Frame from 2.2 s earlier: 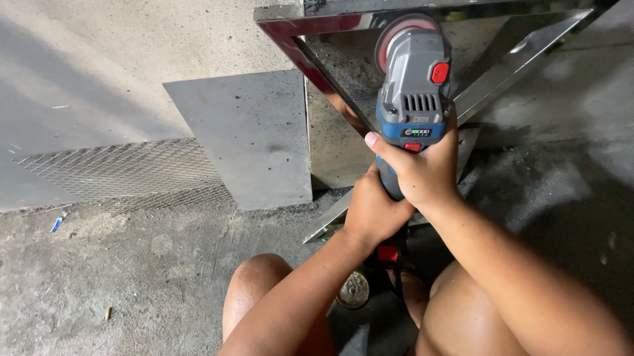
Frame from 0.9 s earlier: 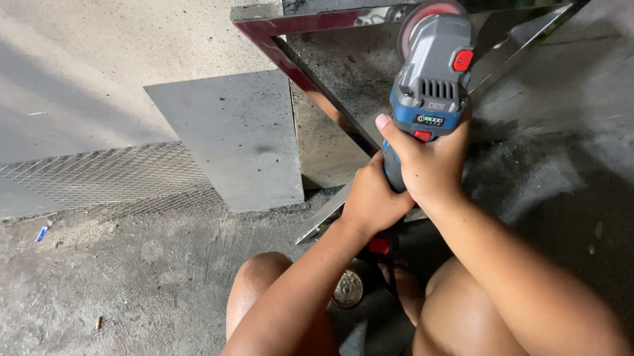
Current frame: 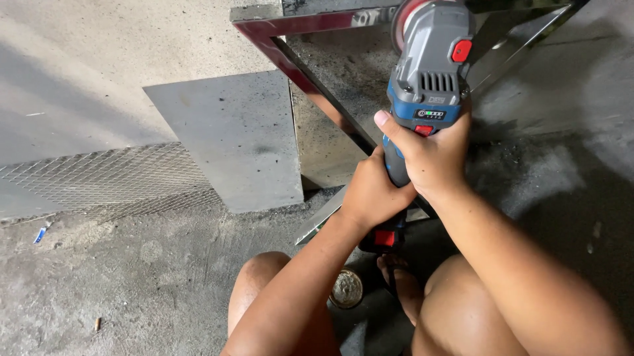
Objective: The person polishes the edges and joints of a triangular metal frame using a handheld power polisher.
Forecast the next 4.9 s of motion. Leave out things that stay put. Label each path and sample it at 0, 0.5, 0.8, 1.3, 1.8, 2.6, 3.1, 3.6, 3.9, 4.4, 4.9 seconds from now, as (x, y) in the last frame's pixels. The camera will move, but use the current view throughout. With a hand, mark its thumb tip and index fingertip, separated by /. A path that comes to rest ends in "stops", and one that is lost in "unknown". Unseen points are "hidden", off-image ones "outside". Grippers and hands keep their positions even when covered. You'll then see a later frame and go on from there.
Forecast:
gray and blue cordless power polisher: (424, 112) (418, 114) (427, 112) (418, 117) (426, 112) (410, 103) (379, 104) (363, 105) (375, 108) (371, 108) (374, 114)
left hand: (425, 179)/(397, 158) (424, 179)/(394, 156) (419, 183)/(390, 156) (419, 179)/(390, 152) (418, 182)/(389, 157) (419, 172)/(392, 151) (392, 176)/(378, 156) (384, 172)/(368, 152) (382, 177)/(366, 158) (382, 177)/(369, 158) (385, 180)/(372, 163)
right hand: (374, 117)/(419, 81) (371, 123)/(414, 83) (376, 115)/(431, 82) (372, 122)/(424, 88) (376, 116)/(417, 87) (365, 111)/(415, 71) (344, 119)/(379, 68) (330, 119)/(361, 66) (337, 116)/(371, 71) (333, 119)/(368, 69) (339, 123)/(372, 76)

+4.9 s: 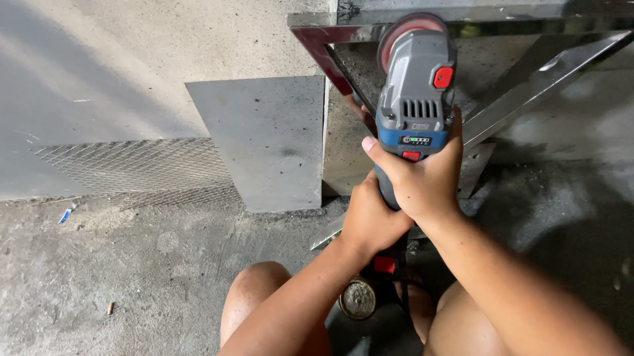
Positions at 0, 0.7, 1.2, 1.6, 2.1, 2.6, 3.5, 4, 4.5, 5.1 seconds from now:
gray and blue cordless power polisher: (410, 136) (401, 138) (366, 136) (349, 130) (370, 141) (354, 140) (352, 139) (347, 134) (339, 134) (336, 136)
left hand: (413, 204)/(400, 184) (415, 202)/(399, 182) (396, 194)/(380, 170) (389, 188)/(374, 167) (402, 201)/(387, 179) (399, 199)/(384, 177) (399, 200)/(384, 178) (396, 198)/(383, 176) (392, 194)/(380, 172) (389, 194)/(379, 172)
right hand: (374, 144)/(414, 99) (365, 147)/(404, 100) (334, 149)/(368, 96) (316, 147)/(343, 88) (337, 156)/(366, 102) (323, 157)/(350, 106) (322, 157)/(349, 97) (317, 153)/(345, 96) (309, 153)/(335, 92) (304, 155)/(330, 94)

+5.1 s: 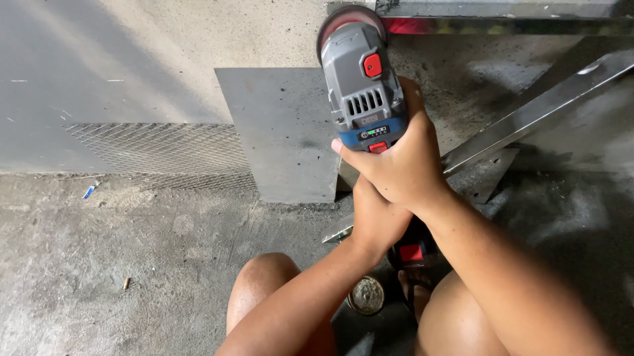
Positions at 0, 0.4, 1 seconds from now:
right hand: (340, 145)/(374, 84) (347, 147)/(382, 87) (351, 155)/(383, 95)

